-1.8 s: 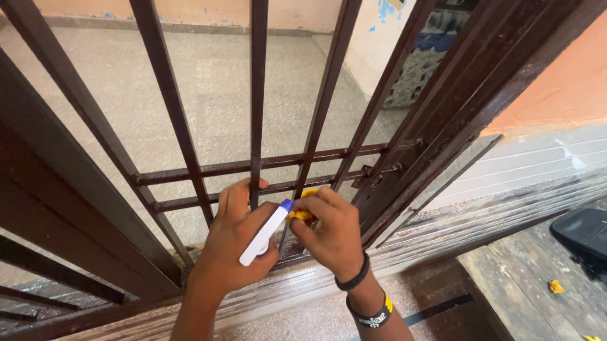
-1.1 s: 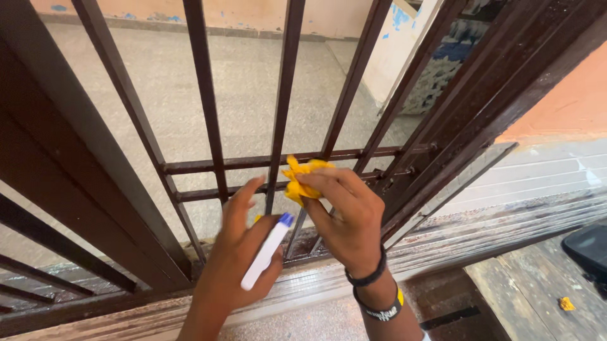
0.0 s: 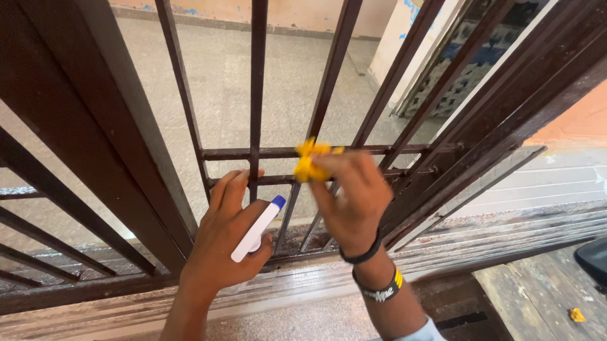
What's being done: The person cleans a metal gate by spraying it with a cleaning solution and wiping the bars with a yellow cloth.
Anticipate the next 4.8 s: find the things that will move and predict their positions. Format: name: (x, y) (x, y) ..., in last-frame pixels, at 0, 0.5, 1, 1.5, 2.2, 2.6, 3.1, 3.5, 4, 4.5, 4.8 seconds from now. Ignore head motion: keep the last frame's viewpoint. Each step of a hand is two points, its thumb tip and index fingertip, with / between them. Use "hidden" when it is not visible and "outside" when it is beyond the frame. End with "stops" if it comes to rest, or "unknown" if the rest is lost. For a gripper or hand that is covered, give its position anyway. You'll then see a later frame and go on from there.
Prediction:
clear spray bottle with white head and blue nozzle: (256, 234) (216, 256) (215, 239) (216, 242) (217, 241) (214, 241) (215, 241) (229, 254) (250, 227) (243, 215) (245, 216)
yellow cleaning cloth: (314, 161) (312, 161) (257, 178) (270, 178) (272, 166) (325, 149) (319, 157) (312, 177) (312, 177) (309, 171) (299, 194)
left hand: (266, 239)/(266, 216) (233, 251)/(241, 218) (232, 233)/(240, 199) (231, 242)/(245, 214) (231, 239)/(242, 206) (229, 238)/(238, 206) (227, 238)/(237, 205) (246, 256)/(252, 225) (266, 229)/(269, 198) (256, 222)/(266, 191) (258, 221)/(268, 190)
right hand: (309, 171)/(317, 161) (306, 173)/(313, 162) (252, 193)/(251, 176) (263, 194)/(267, 177) (266, 182)/(269, 170) (324, 164)/(327, 153) (316, 172)/(322, 162) (310, 188)/(315, 175) (307, 188)/(314, 175) (306, 180)/(313, 168) (292, 205)/(296, 191)

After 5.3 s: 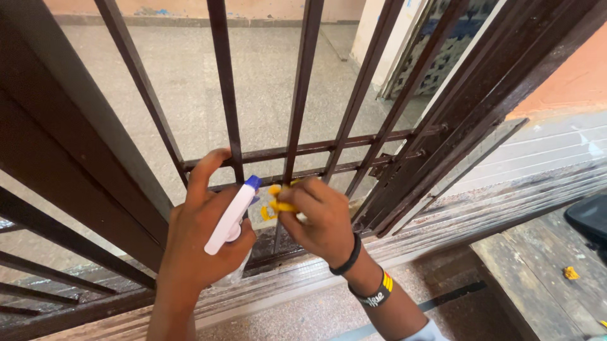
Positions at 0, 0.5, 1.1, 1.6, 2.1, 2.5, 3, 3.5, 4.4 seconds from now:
clear spray bottle with white head and blue nozzle: (232, 224) (230, 224) (255, 247) (277, 209) (277, 210) (281, 207) (298, 221) (317, 204) (316, 205)
yellow cleaning cloth: (282, 198) (324, 183) (330, 182) (326, 178) (324, 184) (331, 167) (366, 150) (362, 147) (402, 128)
left hand: (244, 225)/(249, 194) (242, 224)/(246, 196) (266, 242)/(267, 207) (290, 214)/(294, 184) (289, 219)/(294, 195) (288, 214)/(299, 177) (308, 217)/(305, 183) (330, 203)/(323, 169) (323, 208)/(318, 181)
right hand: (282, 209)/(281, 194) (321, 185)/(327, 176) (323, 185)/(329, 175) (320, 186)/(325, 177) (317, 191)/(318, 178) (331, 171)/(336, 161) (364, 156)/(374, 144) (361, 153)/(366, 139) (400, 139)/(408, 128)

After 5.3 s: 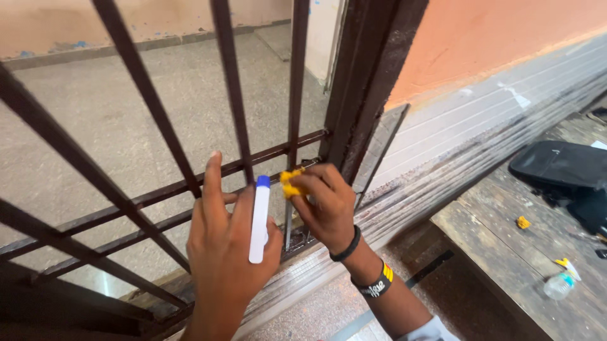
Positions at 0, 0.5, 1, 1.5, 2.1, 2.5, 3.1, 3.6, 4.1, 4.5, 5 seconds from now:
clear spray bottle with white head and blue nozzle: (260, 224) (260, 223) (270, 215) (273, 221) stops
yellow cleaning cloth: (293, 183) (299, 189) (327, 166) (332, 172) (327, 162) (328, 175) (340, 160) (331, 149) stops
left hand: (264, 225)/(252, 190) (268, 225)/(264, 190) (273, 222)/(266, 190) (274, 231)/(266, 193) (276, 229)/(267, 192) (277, 232)/(269, 194) (278, 234)/(272, 194) stops
right hand: (292, 190)/(296, 175) (302, 194)/(302, 182) (333, 173)/(331, 161) (334, 174)/(338, 162) (333, 178)/(334, 148) (327, 193)/(334, 162) (333, 165)/(341, 159) (327, 143)/(345, 146) (328, 145)/(343, 142) (328, 140)/(345, 148) (324, 143)/(342, 150)

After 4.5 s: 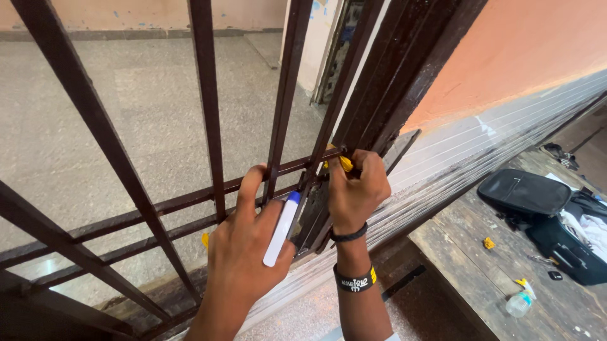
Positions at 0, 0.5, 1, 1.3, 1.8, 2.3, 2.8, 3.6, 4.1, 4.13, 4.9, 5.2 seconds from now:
yellow cleaning cloth: (340, 162) (340, 160) (338, 165) (339, 158) (320, 189) (325, 193) (328, 182) (320, 194) (336, 175) (336, 175) (333, 177) (329, 181)
right hand: (336, 153)/(352, 162) (333, 155)/(350, 164) (332, 156)/(352, 171) (334, 155)/(351, 166) (320, 198)/(322, 184) (333, 218)/(317, 186) (326, 205)/(322, 171) (330, 217)/(318, 179) (329, 193)/(325, 169) (328, 194)/(325, 172) (330, 206)/(325, 170) (321, 205)/(316, 181)

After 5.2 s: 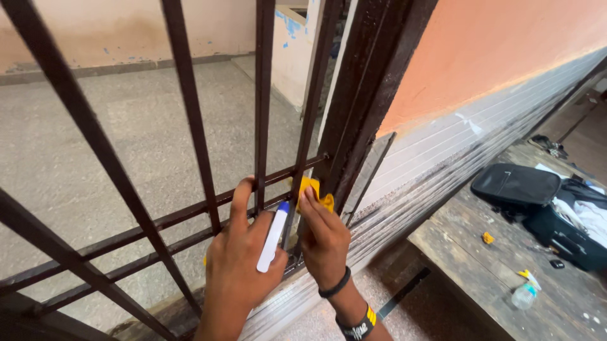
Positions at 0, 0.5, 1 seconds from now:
yellow cleaning cloth: (314, 194) (300, 204) (299, 209)
right hand: (309, 218)/(302, 194) (291, 221)/(287, 213) (294, 228)/(290, 210)

